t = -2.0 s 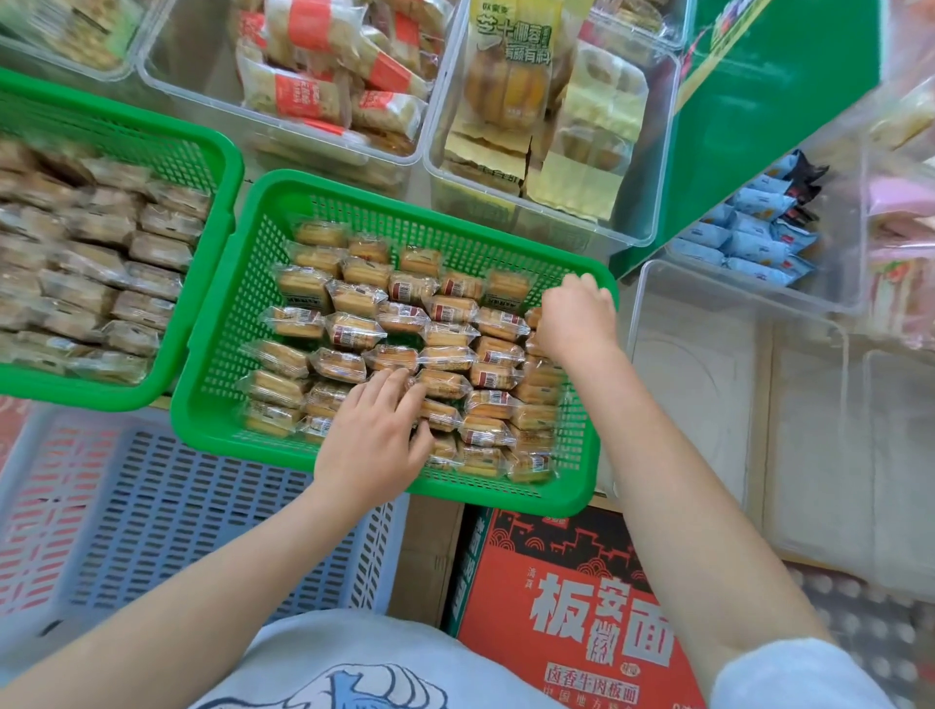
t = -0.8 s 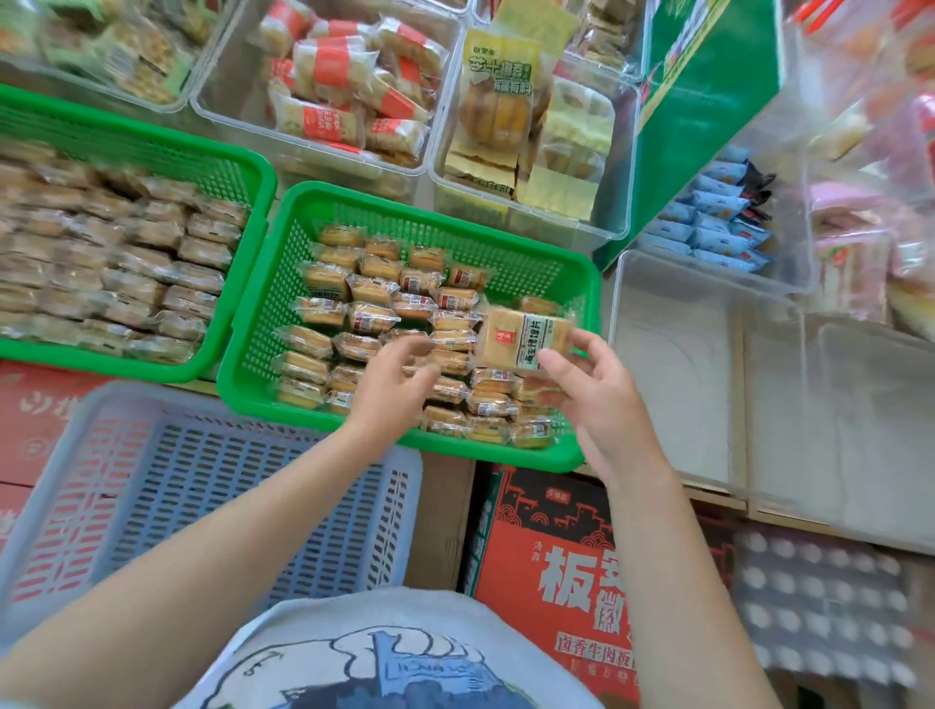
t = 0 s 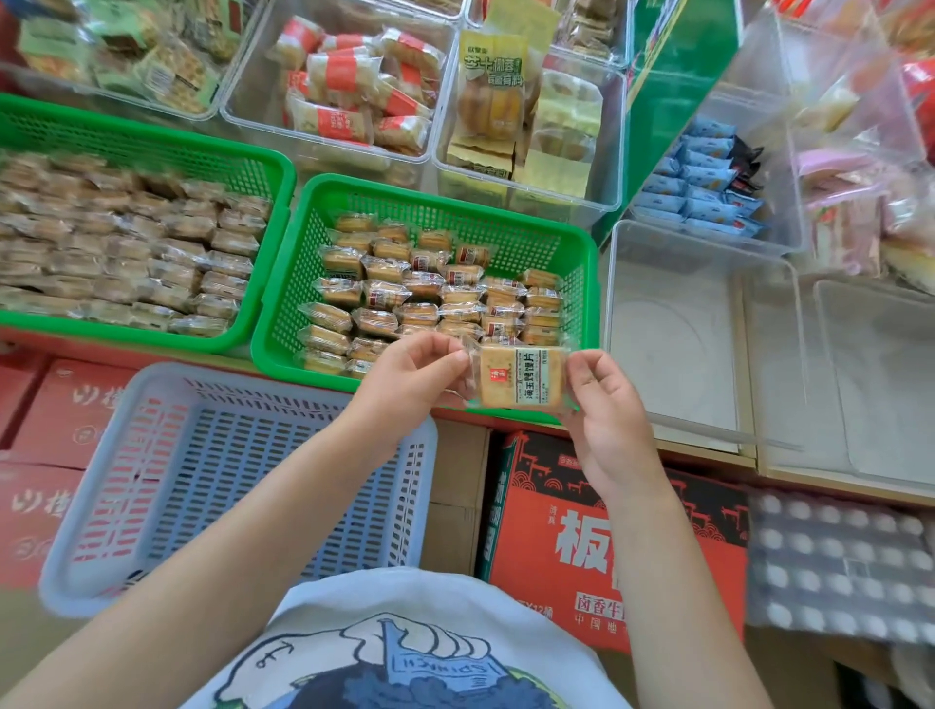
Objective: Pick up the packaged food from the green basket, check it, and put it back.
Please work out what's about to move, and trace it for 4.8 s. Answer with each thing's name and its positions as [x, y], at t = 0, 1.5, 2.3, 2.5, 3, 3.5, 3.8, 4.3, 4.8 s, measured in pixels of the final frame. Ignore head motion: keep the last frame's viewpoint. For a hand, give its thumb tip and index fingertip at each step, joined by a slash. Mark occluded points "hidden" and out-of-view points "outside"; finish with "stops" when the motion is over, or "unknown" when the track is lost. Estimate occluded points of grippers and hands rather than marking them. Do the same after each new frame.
wrapped toast snack packet: [519, 376] [542, 263] [501, 281] stops
wrapped toast snack packet: [503, 288] [503, 288] [503, 288] [503, 288] [505, 284] [523, 301] [508, 344] [492, 385] [507, 371]
left hand: [460, 359]/[466, 366] [443, 338]/[444, 316] [448, 351]/[440, 331] [449, 350]/[441, 329] [448, 353]/[442, 327] [462, 285]/[477, 281] [455, 316]/[460, 313] [428, 361]/[436, 376] [445, 346]/[451, 357]
right hand: [570, 353]/[554, 366] [546, 251]/[560, 231] [507, 262]/[500, 251] [502, 266]/[506, 261] [523, 273]/[516, 274] [571, 295]/[564, 291] [552, 330]/[543, 335] [540, 363]/[544, 369] [562, 352]/[555, 358]

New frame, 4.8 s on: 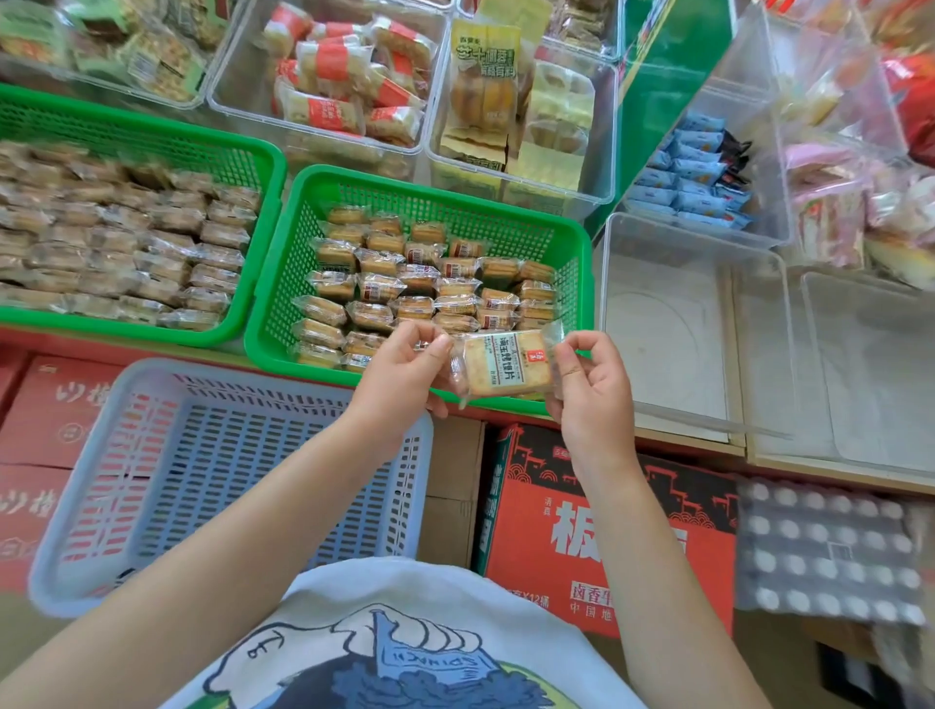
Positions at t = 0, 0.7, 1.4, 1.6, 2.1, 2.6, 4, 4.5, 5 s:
wrapped toast snack packet: [505, 363] [521, 327] [520, 263] [509, 277] [495, 278] stops
wrapped toast snack packet: [498, 298] [498, 298] [498, 298] [498, 298] [498, 298] [498, 298] [502, 290] [542, 264] [532, 317]
left hand: [444, 338]/[450, 349] [474, 354]/[471, 324] [420, 351]/[421, 334] [427, 348]/[421, 338] [427, 352]/[418, 347] [427, 351]/[419, 345] [480, 323]/[470, 313] [476, 321]/[481, 292] [498, 310]/[494, 309]
right hand: [561, 343]/[554, 350] [572, 306]/[566, 311] [532, 268]/[541, 243] [526, 283]/[517, 261] [508, 288]/[502, 273] [498, 288]/[497, 289] [524, 293]/[511, 279] [578, 265]/[571, 263] [573, 316]/[563, 317]

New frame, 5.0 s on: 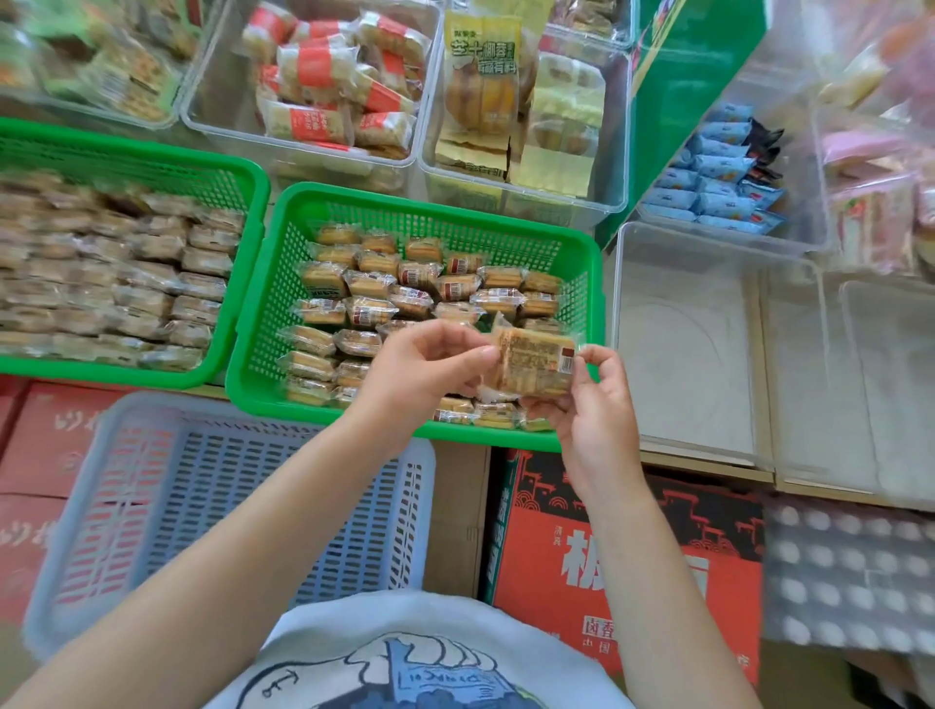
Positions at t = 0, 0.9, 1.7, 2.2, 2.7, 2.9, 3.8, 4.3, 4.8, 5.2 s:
wrapped toast snack packet: [532, 361] [522, 391] [489, 406] [517, 343] [505, 315] [495, 329] stops
wrapped toast snack packet: [495, 344] [495, 344] [495, 344] [495, 344] [495, 344] [495, 344] [508, 339] [511, 355] [520, 428] [517, 434]
left hand: [492, 357]/[487, 355] [465, 379]/[463, 394] [440, 360]/[445, 373] [457, 323]/[466, 309] [465, 363]/[463, 323] [465, 355]/[463, 320] [477, 357]/[485, 313] [486, 337]/[494, 329] [467, 399]/[485, 396] [463, 394]/[475, 395]
right hand: [578, 356]/[567, 357] [588, 384]/[579, 389] [546, 373]/[549, 412] [534, 333]/[540, 318] [515, 314]/[512, 295] [515, 332]/[505, 325] [536, 337]/[533, 337] [557, 355]/[545, 357] [562, 389]/[544, 400] [573, 402]/[571, 424]

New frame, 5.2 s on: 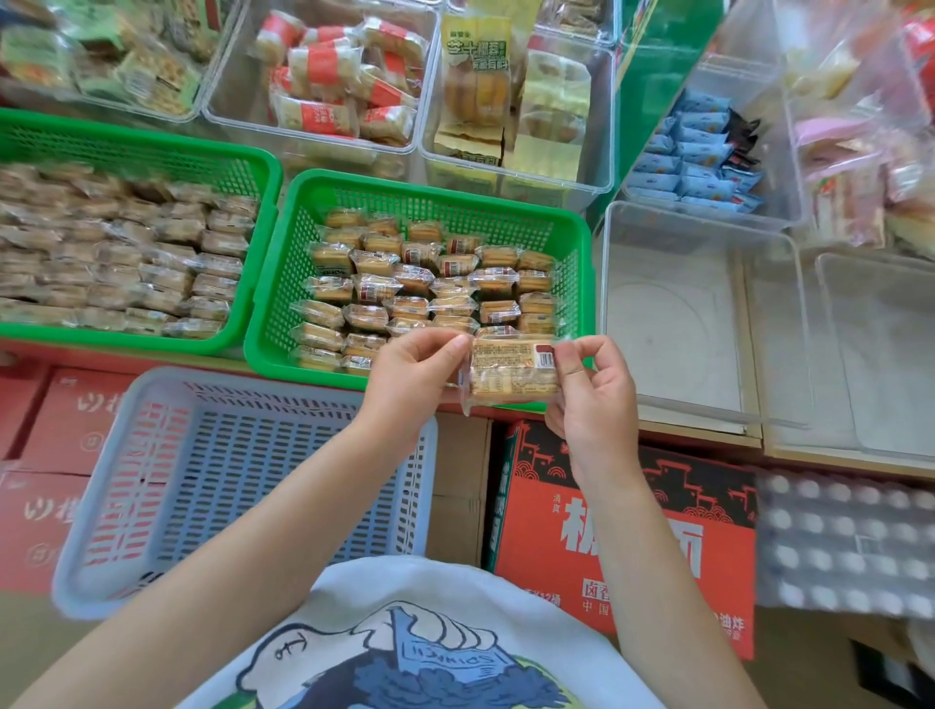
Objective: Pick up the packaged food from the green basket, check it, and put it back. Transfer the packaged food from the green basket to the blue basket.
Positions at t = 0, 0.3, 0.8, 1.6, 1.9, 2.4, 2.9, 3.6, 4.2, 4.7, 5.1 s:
wrapped toast snack packet: [511, 370] [529, 362] [520, 354] [517, 294] [495, 322] stops
wrapped toast snack packet: [494, 334] [494, 334] [494, 334] [494, 334] [494, 334] [494, 334] [497, 333] [541, 310] [551, 303] [545, 317] [415, 380]
left hand: [463, 341]/[474, 343] [490, 398]/[489, 366] [472, 367]/[481, 348] [473, 288]/[487, 274] [474, 289]/[488, 274] [473, 339]/[479, 322] [483, 346]/[483, 308] [494, 285]/[510, 285] [501, 349]/[496, 337] [482, 327]/[495, 282] [416, 399]/[405, 345]
right hand: [561, 342]/[560, 362] [580, 332]/[579, 350] [531, 353]/[529, 347] [524, 305]/[541, 282] [514, 324]/[503, 314] [512, 340]/[511, 321] [520, 337]/[515, 335] [582, 326]/[576, 318] [609, 317]/[607, 316] [589, 330]/[571, 318] [446, 391]/[427, 401]

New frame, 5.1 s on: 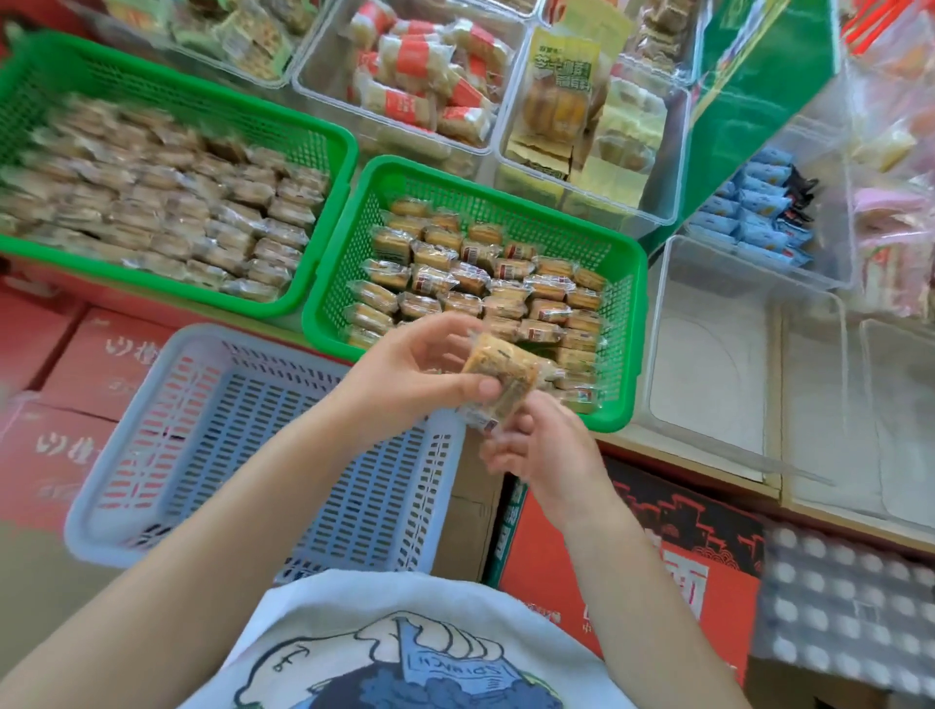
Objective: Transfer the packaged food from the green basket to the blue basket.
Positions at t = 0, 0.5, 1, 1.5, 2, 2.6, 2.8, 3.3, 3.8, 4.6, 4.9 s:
wrapped toast snack packet: [500, 376] [393, 418] [392, 471] [383, 485] stops
wrapped toast snack packet: [537, 367] [537, 367] [537, 367] [537, 367] [538, 368] [602, 335] [592, 352] [580, 387] [546, 396] [585, 381] [582, 369]
left hand: [504, 394]/[498, 339] [390, 428]/[384, 391] [388, 466]/[386, 444] [497, 378]/[497, 358] [525, 395]/[511, 366] [534, 364]/[538, 340] [560, 337]/[572, 319] [556, 342]/[562, 357] [509, 368]/[518, 358] [532, 378]/[537, 386] [538, 358]/[543, 365]
right hand: [511, 391]/[492, 398] [433, 401]/[424, 400] [441, 469]/[429, 475] [563, 362]/[563, 359] [571, 366]/[563, 371] [640, 353]/[624, 345] [611, 366]/[590, 355] [600, 366]/[564, 369] [598, 372]/[583, 393] [658, 363]/[620, 366] [647, 349]/[597, 377]

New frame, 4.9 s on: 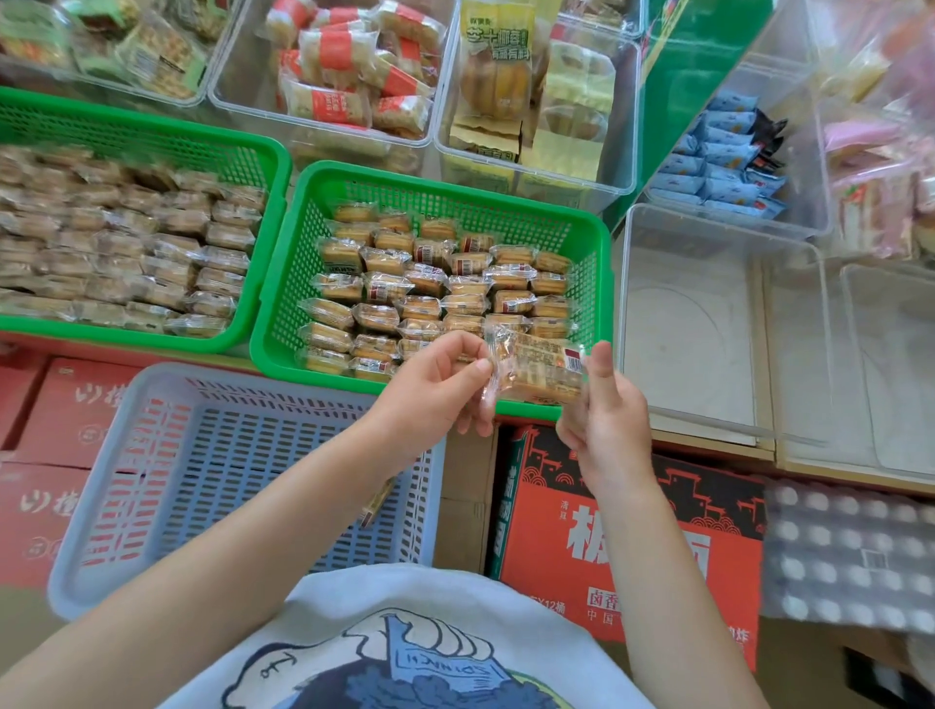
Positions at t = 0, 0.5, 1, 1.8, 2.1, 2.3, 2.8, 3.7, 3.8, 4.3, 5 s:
wrapped toast snack packet: [535, 370] [583, 316] [511, 354] [508, 354] [508, 354] [508, 354] hidden hidden hidden hidden hidden
wrapped toast snack packet: [504, 386] [504, 386] [504, 386] [504, 386] [507, 384] [515, 379] [552, 361] [496, 373] [494, 378] [532, 362] [557, 355]
left hand: [485, 366]/[490, 374] [488, 350]/[499, 326] [479, 323]/[499, 308] [492, 382]/[493, 365] [481, 378]/[480, 383] [477, 376]/[478, 380] [518, 353]/[526, 326] [455, 329]/[464, 327] [450, 334]/[455, 343] [492, 377]/[485, 362] [497, 371]/[503, 356]
right hand: [598, 342]/[557, 373] [583, 333]/[593, 327] [524, 367]/[518, 332] [522, 385]/[528, 379] [532, 380]/[527, 384] [541, 372]/[537, 382] [588, 371]/[554, 353] [555, 361]/[547, 362] [547, 364]/[544, 365] [582, 331]/[577, 331] [622, 336]/[601, 342]

